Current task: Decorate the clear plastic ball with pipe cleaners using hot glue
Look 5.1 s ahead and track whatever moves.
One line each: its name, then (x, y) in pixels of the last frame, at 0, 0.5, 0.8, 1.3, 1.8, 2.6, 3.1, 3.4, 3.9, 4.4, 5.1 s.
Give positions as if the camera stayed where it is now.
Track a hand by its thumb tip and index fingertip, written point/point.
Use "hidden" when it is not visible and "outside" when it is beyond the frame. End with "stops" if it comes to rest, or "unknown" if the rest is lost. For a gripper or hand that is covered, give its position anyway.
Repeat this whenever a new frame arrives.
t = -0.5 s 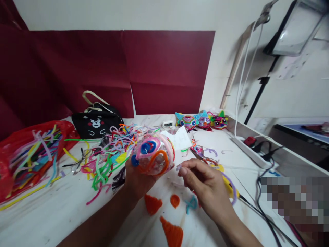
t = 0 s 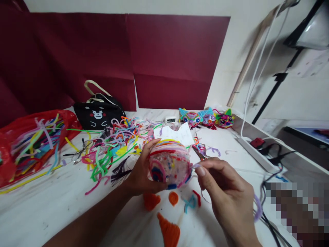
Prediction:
clear plastic ball decorated with pipe cleaners: (170, 165) (169, 164) (168, 162) (167, 162) (168, 162) (161, 157) (164, 157) (165, 159) (168, 159) stops
long light purple pipe cleaner: (257, 201) (251, 199) (247, 198) (247, 199) (260, 208) (237, 189) (224, 197) (220, 197) (220, 197) (219, 197) (222, 199)
left hand: (168, 188)/(160, 141) (172, 184)/(161, 141) (172, 182)/(161, 139) (171, 182)/(155, 137) (169, 188)/(154, 138) (151, 177)/(147, 134) (151, 165)/(153, 138) (156, 167)/(157, 140) (159, 167)/(161, 142) (159, 162)/(159, 141) (155, 170)/(159, 145)
right hand: (197, 168)/(198, 168) (196, 164)/(199, 165) (199, 165)/(197, 163) (198, 162)/(198, 161) (205, 164)/(208, 161) (181, 176)/(191, 151) (165, 185)/(186, 148) (162, 185)/(184, 148) (162, 182)/(181, 148) (162, 180)/(182, 148) (164, 181)/(185, 148)

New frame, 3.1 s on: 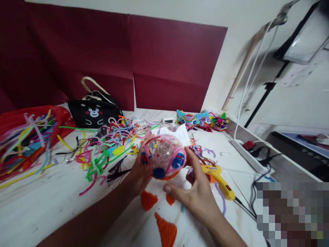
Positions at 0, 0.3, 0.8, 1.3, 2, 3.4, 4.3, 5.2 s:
clear plastic ball decorated with pipe cleaners: (163, 157) (165, 159) (168, 159) (168, 158) (168, 160) (164, 164) (163, 163) (163, 156)
long light purple pipe cleaner: (221, 195) (217, 194) (217, 195) (216, 194) (219, 196) (213, 193) (212, 193) (192, 171)
left hand: (152, 164)/(153, 138) (157, 166)/(157, 140) (160, 166)/(160, 142) (159, 161)/(158, 141) (155, 169)/(159, 145) (154, 189)/(156, 135) (153, 186)/(158, 139) (162, 173)/(157, 136)
right hand: (164, 184)/(185, 149) (161, 184)/(183, 149) (161, 181)/(180, 149) (161, 179)/(181, 148) (164, 180)/(184, 149) (166, 182)/(184, 150) (166, 181)/(182, 148) (174, 174)/(187, 144)

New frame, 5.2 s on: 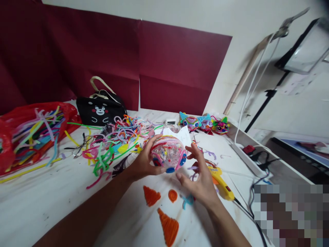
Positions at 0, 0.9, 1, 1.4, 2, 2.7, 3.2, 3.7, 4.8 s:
clear plastic ball decorated with pipe cleaners: (168, 154) (172, 162) stops
long light purple pipe cleaner: (195, 170) (191, 173) (192, 173) (195, 189) (195, 190) (191, 174) stops
left hand: (168, 170)/(162, 136) (168, 178)/(170, 144) (169, 180)/(169, 143) (166, 172)/(165, 139) (166, 165)/(164, 138) (173, 184)/(170, 142) (173, 184)/(169, 143) (171, 179)/(168, 143) (171, 182)/(169, 143)
right hand: (178, 172)/(191, 145) (176, 175)/(185, 149) stops

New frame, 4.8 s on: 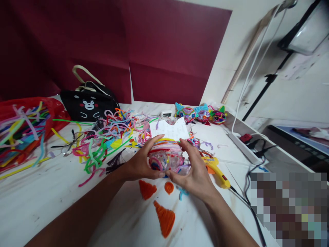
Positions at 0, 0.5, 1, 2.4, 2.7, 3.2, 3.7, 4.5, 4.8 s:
clear plastic ball decorated with pipe cleaners: (166, 156) (166, 157) (165, 156) (165, 153) (164, 152) (162, 148) (162, 148) (169, 156) (173, 161)
long light purple pipe cleaner: (185, 169) (185, 170) (184, 169) (190, 181) (192, 183) (204, 195) (197, 209) (185, 215) (187, 223)
left hand: (165, 176)/(163, 136) (165, 177)/(161, 135) (164, 174)/(160, 135) (166, 168)/(159, 133) (166, 166)/(158, 131) (164, 161)/(155, 130) (163, 160)/(154, 128) (168, 174)/(161, 134) (170, 180)/(166, 138)
right hand: (169, 170)/(180, 141) (169, 172)/(180, 140) (192, 157)/(187, 140) (202, 157)/(191, 154) (213, 158)/(203, 159) (227, 184)/(220, 186) (231, 202)/(219, 206) (208, 194)/(210, 211) (205, 199)/(197, 198)

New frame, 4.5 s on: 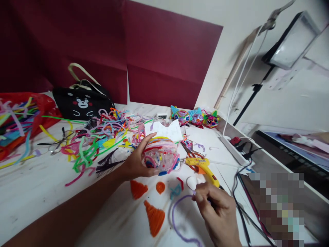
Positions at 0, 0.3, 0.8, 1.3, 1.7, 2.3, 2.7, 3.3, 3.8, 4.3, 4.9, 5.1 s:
clear plastic ball decorated with pipe cleaners: (161, 156) (165, 161) (165, 161) (163, 162) (164, 163) (165, 163) (165, 161) (165, 162) (164, 161) (161, 155) (156, 149) (156, 148)
long light purple pipe cleaner: (173, 211) (174, 218) (190, 219) (187, 210) (185, 205) (192, 210) (195, 211) (195, 209) (195, 207) (194, 208) (194, 211) (195, 211)
left hand: (159, 172)/(155, 134) (161, 179)/(159, 138) (161, 176)/(165, 141) (160, 177)/(166, 143) (162, 178)/(168, 146) (161, 177)/(166, 145) (162, 176)/(164, 142) (164, 178)/(162, 141) (163, 176)/(162, 141) (159, 162)/(158, 139) (150, 142)/(157, 142) (148, 141)/(156, 142)
right hand: (196, 190)/(197, 207) (193, 195)/(185, 195) (185, 185)/(178, 181) (171, 172)/(164, 171) (176, 170)/(170, 168) (184, 177)/(181, 174) (187, 183)/(184, 179) (190, 185)/(189, 182) (190, 185)/(190, 182) (189, 187)/(189, 182) (186, 189)/(184, 184) (185, 190)/(184, 186)

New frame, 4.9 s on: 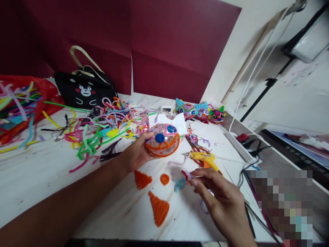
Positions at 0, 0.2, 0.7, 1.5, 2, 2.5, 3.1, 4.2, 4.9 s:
clear plastic ball decorated with pipe cleaners: (162, 140) (161, 140) (159, 135) (159, 136) (159, 137) (158, 135) (154, 136) (154, 143) (158, 143)
long light purple pipe cleaner: (203, 204) (203, 205) (207, 195) (206, 194) (203, 197) (203, 197) (208, 198) (206, 203) (200, 211)
left hand: (155, 133)/(162, 133) (154, 131)/(161, 133) (149, 125)/(161, 132) (146, 122)/(163, 131) (147, 124)/(163, 134) (145, 123)/(163, 132) (138, 123)/(163, 133) (146, 132)/(161, 136) (148, 130)/(162, 137)
right hand: (193, 182)/(192, 177) (192, 183)/(191, 178) (192, 186)/(188, 184) (192, 187)/(188, 186) (188, 190)/(184, 188) (188, 190)/(184, 188) (194, 192)/(190, 189) (195, 198)/(191, 194) (191, 175)/(187, 173)

